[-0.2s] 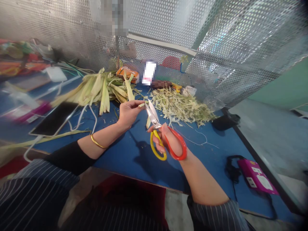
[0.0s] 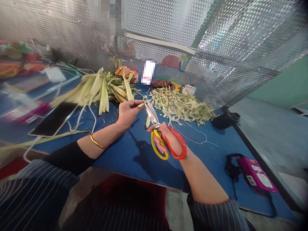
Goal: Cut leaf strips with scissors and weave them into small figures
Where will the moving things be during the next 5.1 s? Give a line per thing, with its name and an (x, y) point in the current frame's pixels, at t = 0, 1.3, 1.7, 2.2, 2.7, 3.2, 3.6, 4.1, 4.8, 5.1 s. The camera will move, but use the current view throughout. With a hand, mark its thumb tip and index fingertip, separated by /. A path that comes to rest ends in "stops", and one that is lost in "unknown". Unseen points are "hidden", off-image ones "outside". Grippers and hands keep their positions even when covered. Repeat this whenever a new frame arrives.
red and yellow handled scissors: (159, 128) (158, 130) (159, 130) (160, 129) (160, 129) (177, 118) (171, 121) (179, 120) (173, 119) (169, 122)
small woven leaf figure: (142, 105) (143, 104) (143, 105) (144, 105) (143, 100) (156, 126) (154, 129) (161, 121) (156, 115) (150, 105)
left hand: (147, 105)/(145, 102) (146, 105)/(144, 101) (146, 106)/(144, 102) (146, 106)/(145, 103) (144, 103)/(143, 100) (156, 124)/(159, 120) (156, 124)/(158, 120) (162, 126)/(163, 117) (155, 117)/(156, 113) (149, 107)/(150, 103)
right hand: (162, 122)/(150, 131) (152, 129)/(152, 136) (162, 124)/(152, 134) (158, 125)/(153, 134) (169, 125)/(152, 134) (164, 123)/(167, 116) (159, 127)/(162, 120) (164, 123)/(171, 116) (163, 125)/(167, 115) (160, 131)/(167, 117)

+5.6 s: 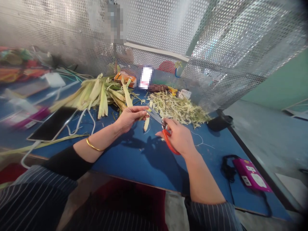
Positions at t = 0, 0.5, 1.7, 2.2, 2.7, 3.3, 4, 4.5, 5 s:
red and yellow handled scissors: (165, 128) (164, 129) (172, 122) (170, 122) (169, 126) (163, 131) (163, 132) (163, 131) (165, 125)
small woven leaf figure: (149, 110) (148, 112) (158, 127) (157, 130) (147, 117) (142, 113) (143, 113) (143, 112) (148, 118)
left hand: (147, 113)/(148, 108) (148, 113)/(148, 110) (156, 128)/(159, 120) (157, 128)/(153, 125) (150, 118)/(146, 119) (146, 114)/(146, 116) (146, 114)/(146, 115) (145, 112)/(144, 113) (147, 115)/(145, 116)
right hand: (156, 134)/(163, 122) (157, 134)/(162, 125) (162, 126)/(163, 120) (161, 127)/(162, 121) (159, 132)/(164, 124) (156, 138)/(161, 132) (158, 136)/(164, 136) (157, 134)/(164, 136) (156, 128)/(159, 123)

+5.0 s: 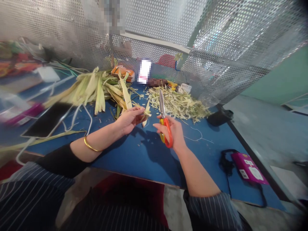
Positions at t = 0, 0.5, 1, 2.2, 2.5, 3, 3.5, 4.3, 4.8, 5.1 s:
red and yellow handled scissors: (164, 120) (165, 118) (159, 126) (156, 126) (156, 127) (156, 127) (156, 128) (152, 130) (156, 136) (156, 136)
small woven leaf figure: (146, 113) (153, 116) (154, 126) (141, 102) (143, 107) (144, 108) (145, 109) (143, 108) (156, 125) (158, 127)
left hand: (146, 110)/(143, 111) (152, 116)/(151, 117) unknown
right hand: (154, 124)/(158, 119) (156, 122)/(158, 119) (153, 133)/(153, 122) (155, 125)/(153, 132) (153, 125)/(153, 134) (152, 126)/(149, 132) (154, 124)/(151, 131) (154, 132)/(156, 127) (156, 125)/(158, 123) (159, 124)/(161, 122)

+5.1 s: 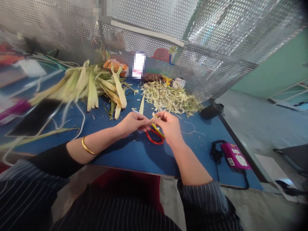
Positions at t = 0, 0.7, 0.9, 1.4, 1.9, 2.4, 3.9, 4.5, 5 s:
small woven leaf figure: (153, 121) (151, 119) (152, 119) (152, 118) (152, 118) (153, 117) (152, 117) (147, 113) (147, 114)
left hand: (153, 121)/(152, 126) (154, 122)/(151, 124) (154, 122)/(152, 123) (154, 121)/(152, 123) (154, 120)/(151, 125) (154, 117)/(150, 124) (151, 118)/(150, 123) (148, 112)/(148, 114) (151, 116)/(148, 119)
right hand: (153, 118)/(155, 117) (152, 118)/(154, 117) (152, 118)/(153, 116) (153, 116)/(154, 118) (154, 116)/(155, 120) (156, 115)/(156, 119) (154, 115)/(155, 120) (146, 120)/(146, 118) (145, 119)/(145, 126)

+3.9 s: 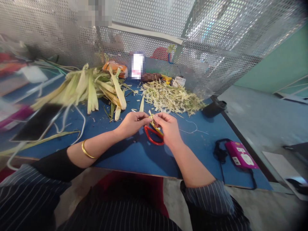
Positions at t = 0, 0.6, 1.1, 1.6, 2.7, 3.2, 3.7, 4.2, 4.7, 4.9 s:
small woven leaf figure: (152, 118) (147, 114) (146, 115) (147, 116) (145, 112) (142, 110) (138, 110) (130, 99) (137, 106) (138, 107)
left hand: (151, 119)/(149, 124) (147, 113)/(147, 115) (150, 117)/(148, 120) (147, 114)/(147, 119) (148, 114)/(147, 119) (145, 111)/(142, 116) (140, 108)/(141, 108) (135, 100)/(134, 104) (139, 107)/(137, 110) (141, 108)/(138, 110)
right hand: (154, 116)/(155, 120) (145, 121)/(145, 119) (145, 120)/(144, 127) (146, 121)/(146, 130) (147, 120)/(145, 127) (144, 122)/(144, 125) (160, 104)/(161, 105) (134, 110)/(136, 111) (143, 109)/(143, 113) (138, 113)/(141, 118)

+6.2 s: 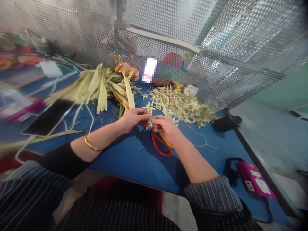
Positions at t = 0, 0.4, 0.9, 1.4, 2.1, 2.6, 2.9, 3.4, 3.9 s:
small woven leaf figure: (149, 114) (147, 113) (143, 108) (144, 110) (139, 102) (147, 114) (145, 112) (147, 115) (150, 125)
left hand: (152, 116)/(150, 118) (151, 116)/(147, 118) (148, 109)/(144, 114) (148, 111)/(144, 114) (143, 104)/(139, 107) (150, 115)/(147, 117) (149, 113)/(146, 116) (151, 117)/(146, 119) (153, 128)/(150, 130)
right hand: (151, 120)/(154, 124) (154, 117)/(153, 121) (151, 115)/(150, 117) (147, 121)/(146, 126) (146, 128)/(141, 132) (154, 118)/(153, 119) (155, 117)/(154, 120) (151, 122)/(151, 127) (151, 120)/(155, 114)

